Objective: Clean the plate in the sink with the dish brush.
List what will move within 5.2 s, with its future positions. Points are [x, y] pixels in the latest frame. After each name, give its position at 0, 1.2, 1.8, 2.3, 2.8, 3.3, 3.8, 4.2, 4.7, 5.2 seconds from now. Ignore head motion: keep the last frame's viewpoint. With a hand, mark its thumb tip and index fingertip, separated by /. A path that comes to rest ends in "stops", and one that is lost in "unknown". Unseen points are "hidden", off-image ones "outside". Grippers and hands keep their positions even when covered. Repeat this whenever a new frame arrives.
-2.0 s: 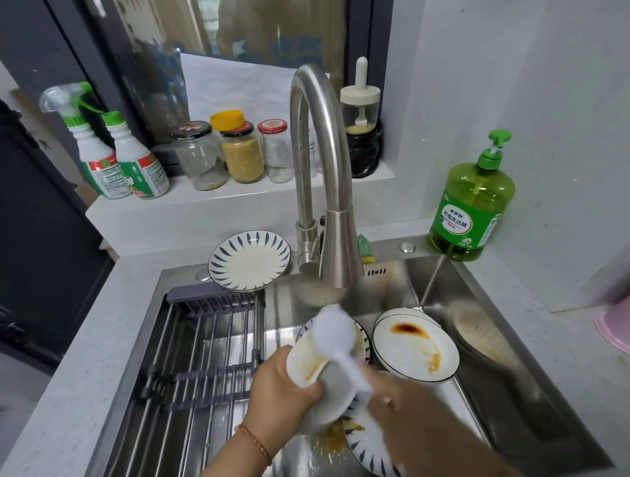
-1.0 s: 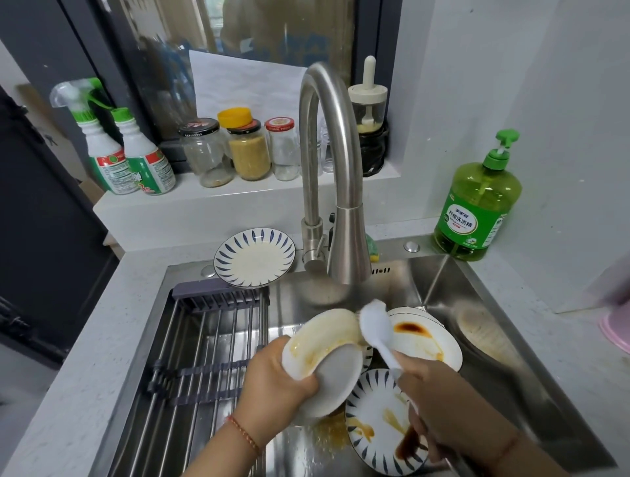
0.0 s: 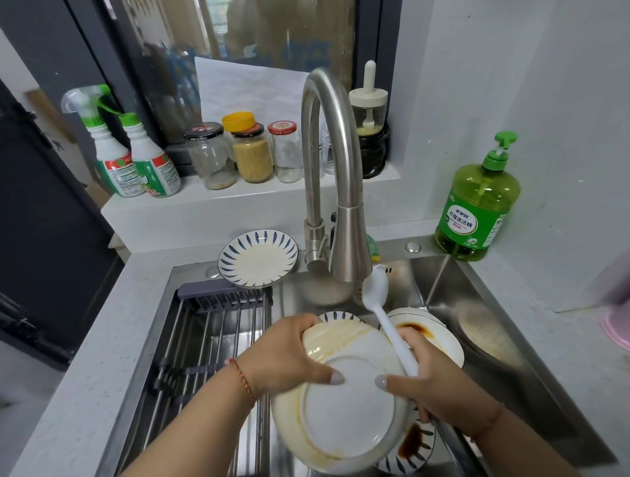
white dish brush: [396, 339] [351, 373] [341, 374] [397, 375] [406, 348] [408, 380] [345, 376] [333, 394] [349, 374] [337, 382]
blue-striped plate with yellowish smears: [342, 396] [321, 375] [323, 366] [309, 347] [339, 389] [310, 373] [326, 386] [310, 375] [299, 364] [294, 373]
left hand: [342, 384]/[327, 347] [319, 376]/[311, 361] [319, 371]/[310, 354] [303, 351]/[282, 336] [321, 389]/[315, 352] [312, 383]/[294, 355] [329, 396]/[315, 382] [308, 381]/[296, 361] [301, 372]/[285, 352] [297, 381]/[282, 352]
right hand: [374, 382]/[380, 343] [358, 381]/[335, 352] [345, 388]/[326, 353] [350, 373]/[376, 382] [365, 392]/[391, 356] [408, 396]/[407, 417] [349, 383]/[334, 364] [347, 382]/[340, 361] [349, 384]/[340, 386] [334, 388]/[321, 387]

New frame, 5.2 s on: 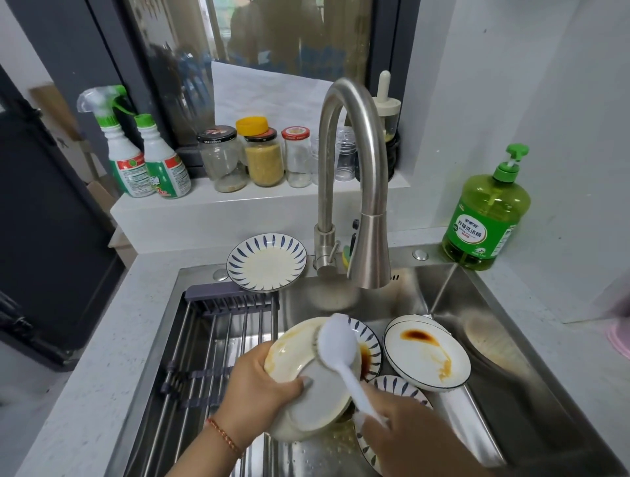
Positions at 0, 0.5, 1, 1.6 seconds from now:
white dish brush: [356, 389] [379, 367] hidden hidden
blue-striped plate with yellowish smears: [308, 380] [306, 355] hidden hidden
left hand: [312, 388]/[296, 358] [304, 358]/[286, 334] unknown
right hand: [353, 395]/[339, 394] [374, 382]/[365, 391] unknown

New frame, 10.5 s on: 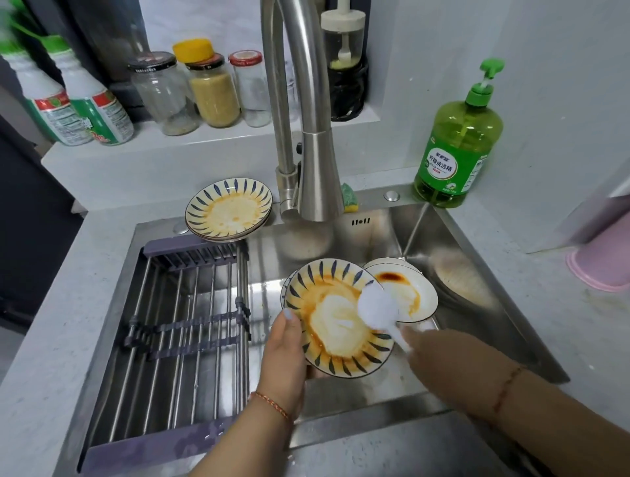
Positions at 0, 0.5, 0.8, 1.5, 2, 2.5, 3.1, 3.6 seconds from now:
white dish brush: [398, 336] [443, 308] [424, 300] [390, 321] [326, 350] [332, 344] [353, 326] [364, 324]
blue-striped plate with brown sauce: [338, 318] [338, 310] [352, 311] [340, 323] [316, 323] [313, 320] [304, 321] [305, 322]
left hand: [291, 303]/[315, 302] [274, 296]/[308, 290] [285, 293]/[320, 295] [330, 357]/[330, 339] [316, 334]/[301, 320] [310, 334]/[302, 320] [304, 340]/[302, 325] [307, 336]/[299, 319]
right hand: [415, 364]/[407, 319] [407, 310]/[424, 311] [398, 314]/[403, 316] [376, 308]/[374, 330] [335, 349]/[313, 305] [342, 340]/[321, 298] [353, 335]/[334, 303] [363, 339]/[347, 301]

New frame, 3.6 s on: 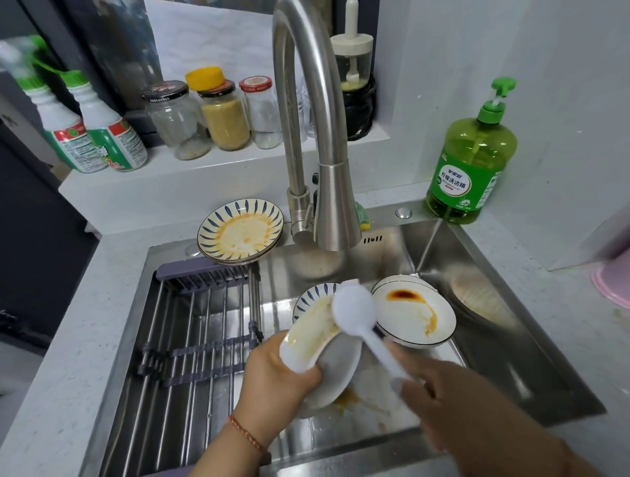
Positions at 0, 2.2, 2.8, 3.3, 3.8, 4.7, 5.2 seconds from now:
white dish brush: [385, 356] [401, 355] [351, 398] [355, 396] [377, 374] [410, 341] [404, 338]
blue-striped plate with brown sauce: [322, 352] [322, 348] [331, 341] [342, 338] [344, 340] [317, 350] [329, 353]
left hand: [324, 367]/[316, 349] [317, 361]/[311, 355] [327, 369]/[317, 352] [336, 362]/[322, 332] [336, 366]/[324, 353] [314, 366]/[292, 338] [309, 354]/[300, 323]
right hand: [384, 373]/[365, 331] [400, 371]/[372, 323] [373, 390]/[372, 321] [353, 426]/[337, 355] unknown

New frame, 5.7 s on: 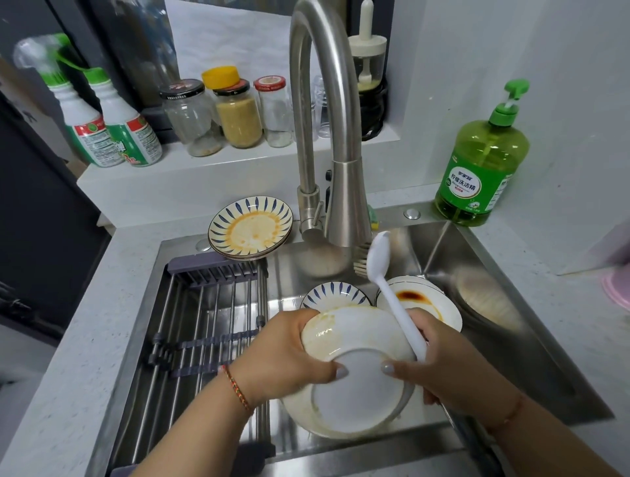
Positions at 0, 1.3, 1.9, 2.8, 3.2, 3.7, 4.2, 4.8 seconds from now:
white dish brush: [407, 325] [351, 397] [344, 395] [380, 368] [410, 358] [416, 347] [414, 326] [360, 362]
blue-striped plate with brown sauce: [348, 372] [335, 345] [336, 344] [321, 346] [322, 342] [340, 339] [344, 362] [316, 347]
left hand: [344, 374]/[332, 343] [321, 369]/[311, 358] [326, 369]/[314, 358] [319, 362]/[310, 339] [322, 360]/[306, 333] [332, 353]/[315, 318] [334, 366]/[327, 328] [315, 358]/[306, 342]
right hand: [375, 365]/[384, 325] [354, 413]/[327, 342] [339, 425]/[318, 349] [381, 393]/[366, 323] [401, 381]/[386, 358] [376, 355]/[392, 352] [371, 365]/[389, 319] [363, 376]/[341, 327]

